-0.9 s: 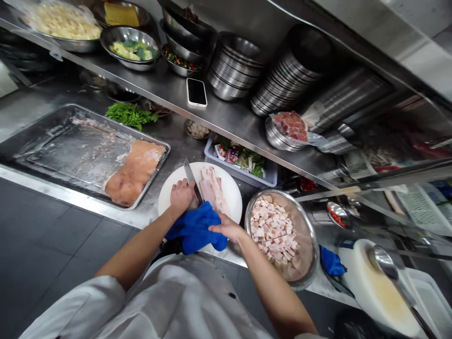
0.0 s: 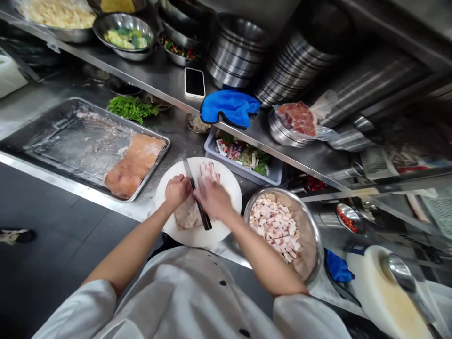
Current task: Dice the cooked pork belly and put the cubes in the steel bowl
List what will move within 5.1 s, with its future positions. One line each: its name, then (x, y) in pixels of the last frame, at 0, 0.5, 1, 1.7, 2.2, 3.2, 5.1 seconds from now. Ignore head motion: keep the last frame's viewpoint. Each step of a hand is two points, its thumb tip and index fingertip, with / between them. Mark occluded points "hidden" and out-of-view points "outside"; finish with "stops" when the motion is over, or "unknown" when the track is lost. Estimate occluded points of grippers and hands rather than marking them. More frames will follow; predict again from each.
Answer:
cleaver with black handle: (194, 189) (190, 176) (204, 200) (200, 198) (196, 186) (193, 179) (213, 225)
thick pork belly block: (186, 213) (186, 213) (190, 208) (190, 207) (190, 203) (185, 205) (98, 157)
left hand: (187, 183)/(187, 184) (186, 184)/(186, 184) (190, 182)/(191, 182) (189, 183)/(189, 183) (188, 180)/(188, 180) (188, 181)/(188, 181) (96, 153)/(96, 149)
right hand: (203, 183)/(210, 174) (197, 204)/(199, 202) (216, 228)/(216, 223) (207, 227)/(210, 227) (206, 214)/(207, 209) (203, 211)/(201, 205) (224, 254)/(224, 254)

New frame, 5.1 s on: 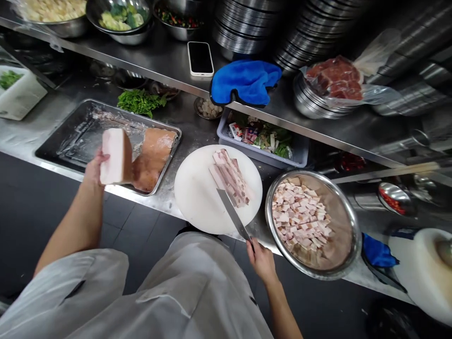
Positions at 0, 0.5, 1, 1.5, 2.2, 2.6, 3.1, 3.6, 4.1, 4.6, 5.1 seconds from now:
cleaver with black handle: (234, 214) (243, 228) (246, 227) (248, 227) (240, 193) (241, 197) (251, 224) (239, 202) (239, 202) (236, 198) (233, 195)
pork belly strip: hidden hidden (230, 189) (214, 201) (207, 191) (208, 185) (220, 195) (215, 188) (204, 190) (198, 191) (197, 191)
right hand: (249, 242)/(248, 241) (257, 258)/(253, 260) unknown

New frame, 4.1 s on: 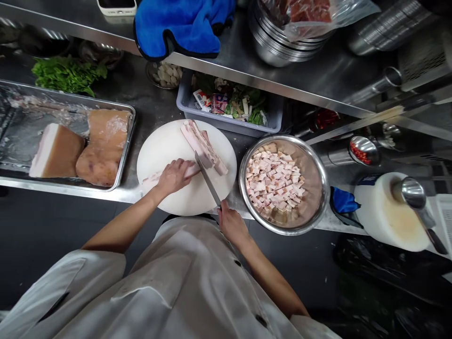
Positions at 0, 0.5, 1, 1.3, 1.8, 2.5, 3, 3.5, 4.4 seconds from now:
cleaver with black handle: (208, 181) (204, 177) (198, 175) (184, 155) (188, 169) (184, 170) (180, 162) (174, 156) (163, 162)
pork belly strip: (169, 175) (164, 176) (162, 177) (160, 178) (159, 178) (160, 180) (171, 177) (163, 181) (164, 181)
left hand: (187, 179)/(189, 165) (190, 178)/(193, 167) (186, 179)/(188, 168) (185, 177)/(187, 169) (182, 179)/(184, 170) (178, 181)/(179, 172) (174, 183)/(175, 170) (175, 182)/(177, 174) (168, 187)/(166, 174)
right hand: (220, 211)/(220, 209) (213, 205)/(215, 203) (211, 206)/(214, 203) (198, 185)/(202, 182) (199, 197)/(202, 194) (194, 197)/(198, 194) (194, 194)/(199, 189) (188, 185)/(193, 180) (178, 191)/(185, 186)

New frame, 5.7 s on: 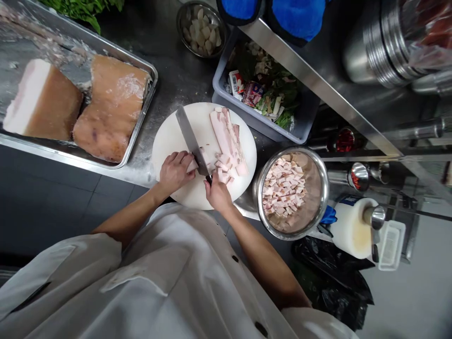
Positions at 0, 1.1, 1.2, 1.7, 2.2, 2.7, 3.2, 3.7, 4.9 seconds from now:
cleaver with black handle: (193, 143) (205, 145) (196, 157) (181, 144) (189, 168) (170, 146) (205, 150) (188, 174) (203, 147)
pork belly strip: (189, 165) (184, 164) (184, 163) (181, 165) (179, 167) (173, 161) (179, 165) (176, 169) (174, 159)
left hand: (191, 171)/(192, 160) (179, 166)/(187, 159) (179, 165)/(186, 161) (179, 163)/(185, 161) (176, 163)/(180, 162) (171, 158)/(176, 157) (173, 162)/(178, 159) (176, 165)/(179, 162) (180, 165)/(180, 153)
right hand: (205, 182)/(211, 174) (215, 187)/(219, 179) (214, 202)/(218, 195) (197, 181)/(203, 179) (210, 209)/(215, 201) (190, 183)/(196, 177) (216, 187)/(220, 180) (206, 214)/(211, 207) (213, 181)/(215, 176)

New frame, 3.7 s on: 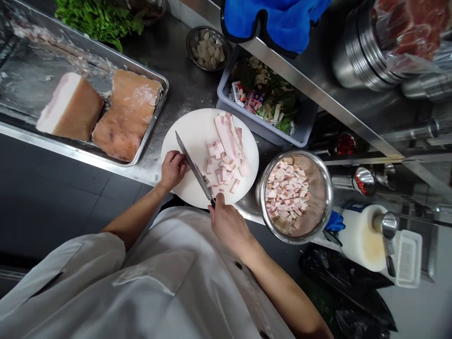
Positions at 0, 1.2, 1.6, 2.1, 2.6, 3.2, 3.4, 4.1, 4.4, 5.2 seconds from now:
cleaver with black handle: (195, 169) (209, 147) (211, 162) (208, 177) (203, 175) (207, 158) (204, 159) (233, 190) (236, 208) (214, 177)
handful of diced pork belly: (223, 171) (229, 165) (227, 173) (227, 173) (227, 173) (224, 169) (226, 161) (218, 159) (222, 164) (222, 164)
left hand: (183, 163)/(186, 160) (187, 164)/(187, 152) (191, 147)/(185, 140) (187, 162)/(189, 162) (188, 166)/(192, 165) (217, 186)/(221, 183) (241, 189)/(252, 179) (231, 165)/(235, 156) (206, 136)/(206, 124) (197, 179)/(195, 169)
right hand: (211, 208)/(216, 202) (218, 179)/(220, 174) (221, 195)/(222, 191) (225, 213)/(228, 208) (219, 207)/(224, 203) (241, 196)/(245, 195) (243, 197)/(245, 195) (259, 214)/(256, 212) (271, 243)/(270, 236) (232, 213)/(230, 203)

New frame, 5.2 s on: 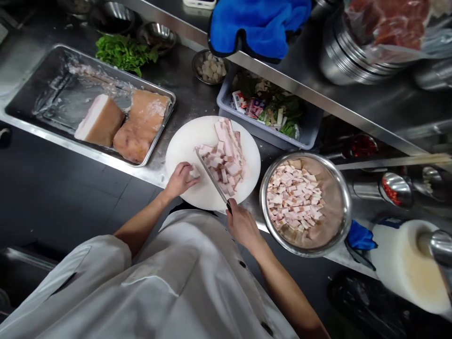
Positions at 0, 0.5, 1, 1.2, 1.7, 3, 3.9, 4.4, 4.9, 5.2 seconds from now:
cleaver with black handle: (212, 177) (206, 186) (202, 176) (200, 171) (217, 172) (210, 200) (314, 266) (328, 282) (332, 279) (335, 266)
handful of diced pork belly: (223, 166) (223, 166) (223, 166) (223, 166) (223, 166) (214, 165) (281, 182) (291, 194) hidden hidden
left hand: (197, 179)/(195, 170) (190, 172)/(194, 172) (190, 173)/(194, 172) (189, 171)/(193, 170) (200, 157)/(206, 158) (225, 180)/(228, 164) (302, 198)/(301, 192) (306, 207)/(313, 205) (395, 271)/(412, 275) (335, 223)/(349, 220)
right hand: (228, 212)/(227, 203) (223, 222)/(225, 218) (214, 207)/(218, 206) (212, 201)/(214, 198) (231, 205)/(228, 205) (204, 214)/(206, 215) (306, 295)/(292, 289) (319, 307)/(302, 303) (322, 304)/(306, 304) (323, 293)/(309, 293)

